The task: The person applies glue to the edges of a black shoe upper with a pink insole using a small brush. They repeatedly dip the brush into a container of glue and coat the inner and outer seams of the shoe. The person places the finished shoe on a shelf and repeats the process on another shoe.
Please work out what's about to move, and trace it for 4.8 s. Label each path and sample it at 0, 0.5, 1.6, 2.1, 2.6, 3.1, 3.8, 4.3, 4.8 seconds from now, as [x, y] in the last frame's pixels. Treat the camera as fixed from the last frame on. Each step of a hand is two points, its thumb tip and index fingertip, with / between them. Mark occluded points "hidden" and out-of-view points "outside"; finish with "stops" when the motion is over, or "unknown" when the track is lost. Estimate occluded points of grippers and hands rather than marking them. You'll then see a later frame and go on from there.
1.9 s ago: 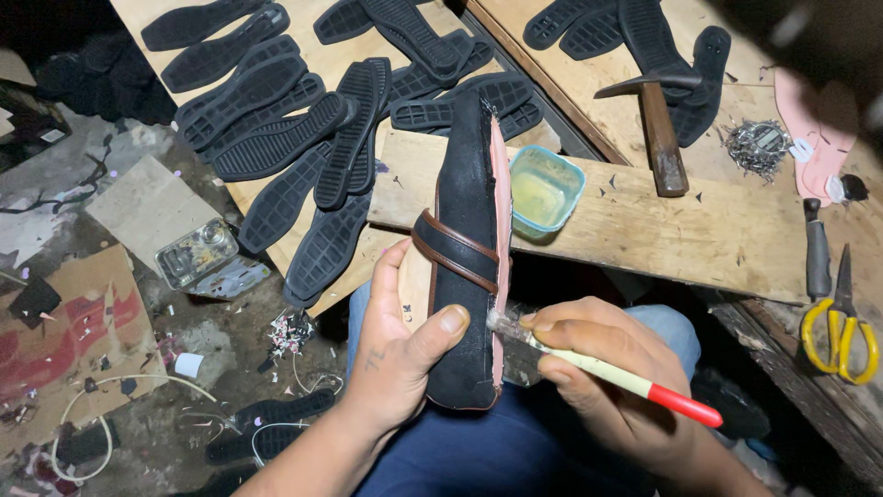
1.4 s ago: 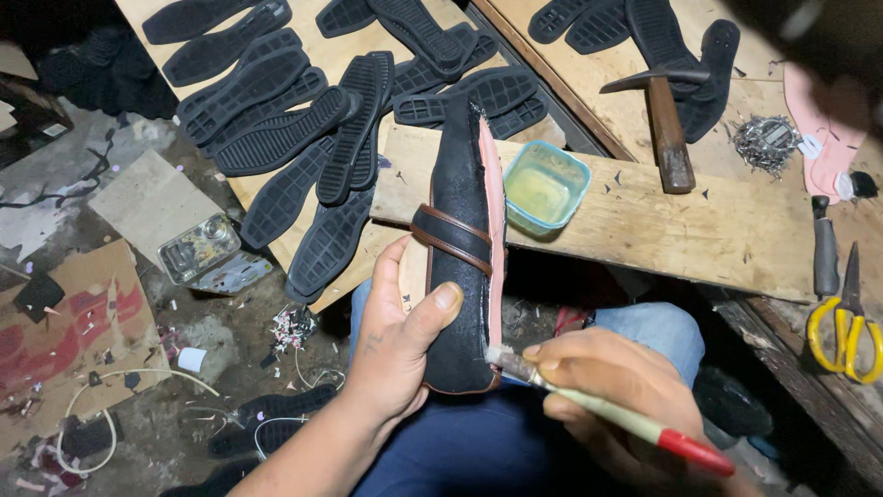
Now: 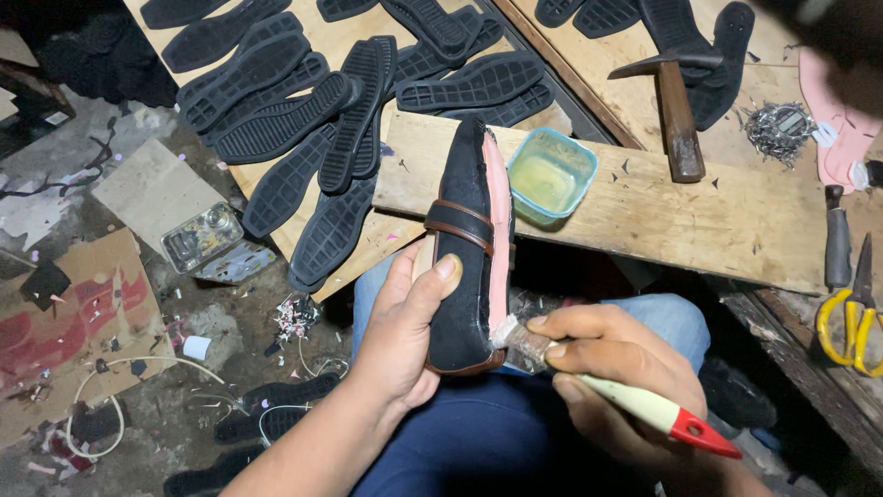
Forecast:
black loafer with brown strap and pink insole: [469, 244] [473, 248] [482, 255] [477, 257] [475, 256] [479, 262] [490, 259] [514, 334] [479, 256]
small brush with cream and red handle: [617, 391] [602, 375] [610, 368] [598, 381] [596, 379] [600, 382] [605, 373] [710, 213] [706, 270]
left hand: [448, 262]/[455, 234] [450, 261]/[463, 237] [454, 266]/[470, 243] [450, 265]/[466, 245] [451, 264]/[466, 246] [448, 259]/[477, 253] [430, 273]/[489, 244] [412, 329]/[517, 290] [366, 274]/[405, 236]
right hand: [560, 378]/[560, 352] [552, 367]/[548, 339] [555, 359]/[556, 334] [543, 371]/[543, 348] [544, 367]/[542, 346] [548, 375]/[544, 357] [573, 359]/[570, 335] [744, 223]/[697, 181] [737, 300]/[690, 221]

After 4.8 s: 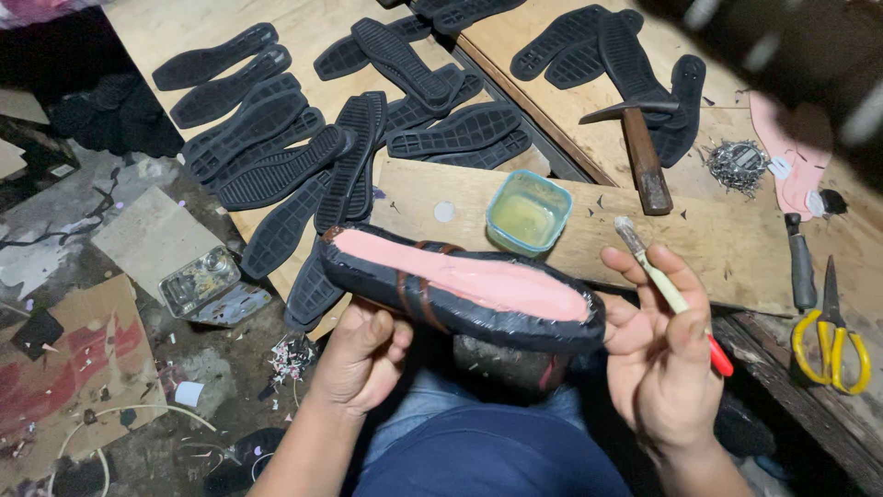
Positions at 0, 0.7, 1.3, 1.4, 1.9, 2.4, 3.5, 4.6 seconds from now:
black loafer with brown strap and pink insole: [466, 290] [406, 310] [416, 319] [429, 324] [455, 337] [456, 336] [469, 344] [463, 340]
small brush with cream and red handle: [672, 294] [548, 198] [583, 190] [593, 210] [631, 236] [602, 377] [631, 361] [610, 371]
left hand: [360, 311]/[397, 274] [344, 315]/[388, 277] [356, 330]/[402, 272] [360, 333]/[416, 270] [443, 375]/[465, 295] [484, 405]/[492, 327] [486, 412]/[484, 318] [488, 400]/[486, 320]
right hand: [700, 319]/[655, 250] [540, 207]/[550, 191] [571, 203]/[579, 190] [583, 213]/[590, 204] [642, 220]/[620, 220] [553, 361]/[564, 329] [576, 355]/[585, 324] [553, 364]/[560, 332]

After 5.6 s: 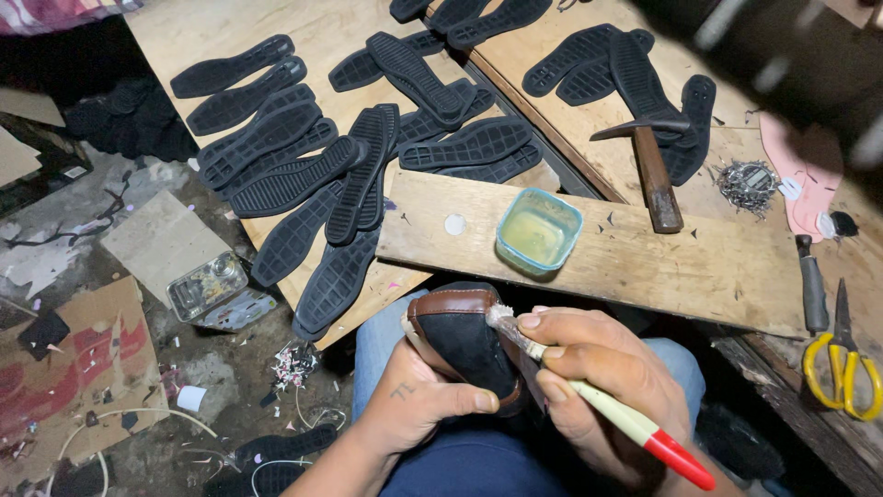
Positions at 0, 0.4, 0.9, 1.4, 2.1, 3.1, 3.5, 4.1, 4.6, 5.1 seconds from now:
black loafer with brown strap and pink insole: [469, 348] [472, 347] [471, 345] [472, 343] [468, 339] [430, 347] [434, 350] stops
small brush with cream and red handle: [600, 399] [614, 387] [598, 389] [598, 378] [597, 377] [573, 305] [621, 328] [616, 334] [621, 343] [609, 351]
left hand: [494, 402]/[491, 322] [496, 401]/[495, 322] [498, 399]/[495, 317] [499, 397]/[498, 316] [496, 390]/[491, 310] [398, 313]/[440, 265] [414, 355]/[425, 266] [423, 377]/[415, 271] [430, 388]/[412, 272] [431, 390]/[409, 275]
right hand: [546, 382]/[560, 352] [558, 369]/[571, 340] [549, 374]/[562, 342] [549, 367]/[555, 337] [548, 370]/[550, 347] [539, 308]/[542, 281] [582, 324]/[590, 299] [579, 333]/[582, 307] [577, 333]/[587, 311] [567, 340]/[576, 314]

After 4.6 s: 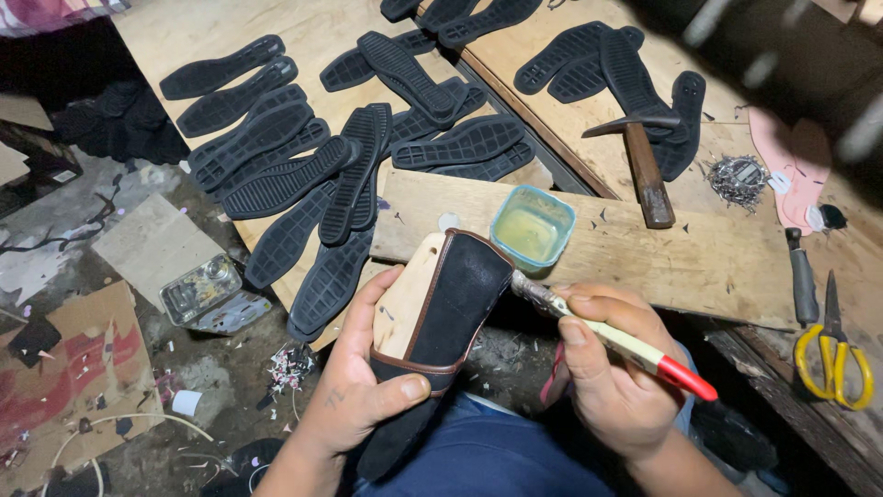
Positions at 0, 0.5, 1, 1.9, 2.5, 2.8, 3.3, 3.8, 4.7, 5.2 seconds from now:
black loafer with brown strap and pink insole: [430, 348] [428, 349] [424, 351] [427, 348] [425, 361] [423, 367] [430, 368] [431, 365] [433, 370] [452, 335]
small brush with cream and red handle: [613, 337] [600, 345] [590, 350] [590, 348] [574, 369] [561, 378] [561, 376] [573, 358] [568, 330] [547, 369]
left hand: [423, 385]/[405, 271] [424, 387]/[402, 273] [416, 379]/[402, 275] [420, 379]/[403, 272] [412, 369]/[409, 283] [411, 359]/[421, 289] [418, 366]/[417, 287] [425, 368]/[416, 286] [406, 327]/[445, 295] [424, 299]/[438, 260]
right hand: [569, 328]/[578, 306] [559, 335]/[567, 309] [552, 343]/[557, 320] [549, 340]/[554, 317] [538, 367]/[541, 344] [525, 371]/[531, 349] [523, 372]/[528, 350] [540, 369]/[536, 347] [535, 338]/[529, 317] [510, 361]/[519, 338]

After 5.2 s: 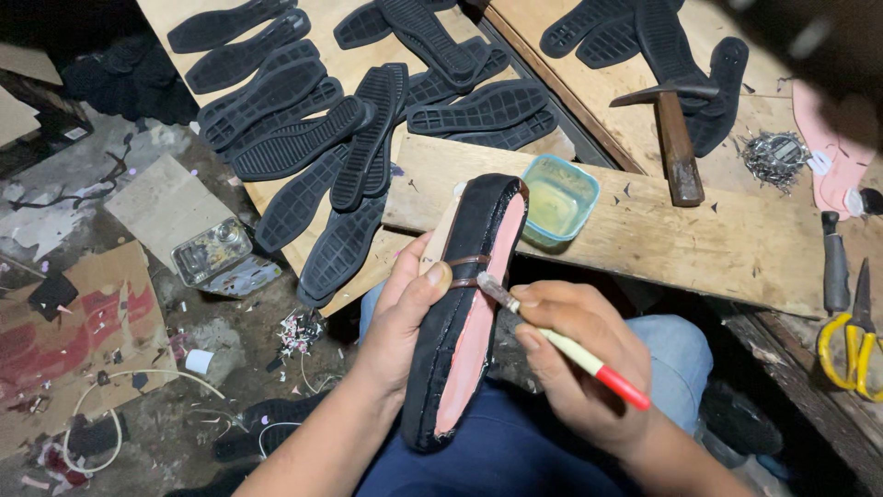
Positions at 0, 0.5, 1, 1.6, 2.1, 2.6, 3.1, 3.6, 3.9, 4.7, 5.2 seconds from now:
black loafer with brown strap and pink insole: [464, 306] [455, 284] [459, 279] [466, 280] [452, 284] [448, 280] [460, 297] [450, 318] [451, 325] [460, 330] [458, 324]
small brush with cream and red handle: [563, 342] [560, 345] [575, 364] [563, 385] [602, 414] [579, 398] [557, 354] [723, 310] [705, 300] [607, 322] [591, 331]
left hand: [437, 268]/[452, 230] [448, 274]/[422, 212] [432, 237]/[450, 224] [436, 234]/[475, 234] [411, 238]/[472, 236] [403, 248]/[472, 246] [421, 259]/[480, 262] [437, 285]/[490, 297] [419, 283]/[485, 301] [410, 287]/[488, 300] [415, 284]/[486, 293]
right hand: [524, 333]/[536, 310] [517, 335]/[524, 312] [530, 368]/[530, 343] [531, 391]/[521, 367] [565, 414]/[558, 391] [539, 409]/[544, 382] [528, 357]/[538, 339] [697, 314]/[705, 300] [681, 303]/[690, 282] [580, 330]/[588, 300] [565, 341]/[569, 310]

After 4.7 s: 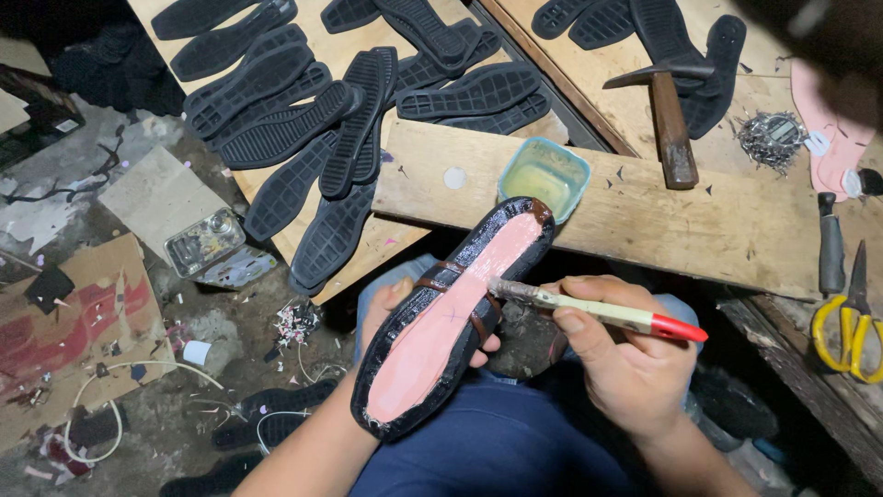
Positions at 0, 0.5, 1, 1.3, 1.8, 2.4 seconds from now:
black loafer with brown strap and pink insole: [451, 318] [450, 312] [450, 312] [450, 312] [446, 306] [428, 292]
small brush with cream and red handle: [597, 309] [580, 319] [573, 322] [561, 337] [510, 399] [657, 213]
left hand: [399, 275]/[480, 287] [405, 272]/[477, 280] [406, 269]/[475, 275] [406, 269]/[476, 275] [407, 263]/[473, 273] [392, 245]/[462, 264]
right hand: [570, 318]/[578, 287] [555, 329]/[559, 298] [547, 331]/[551, 302] [533, 338]/[542, 316] [490, 399]/[492, 376] [651, 206]/[659, 206]

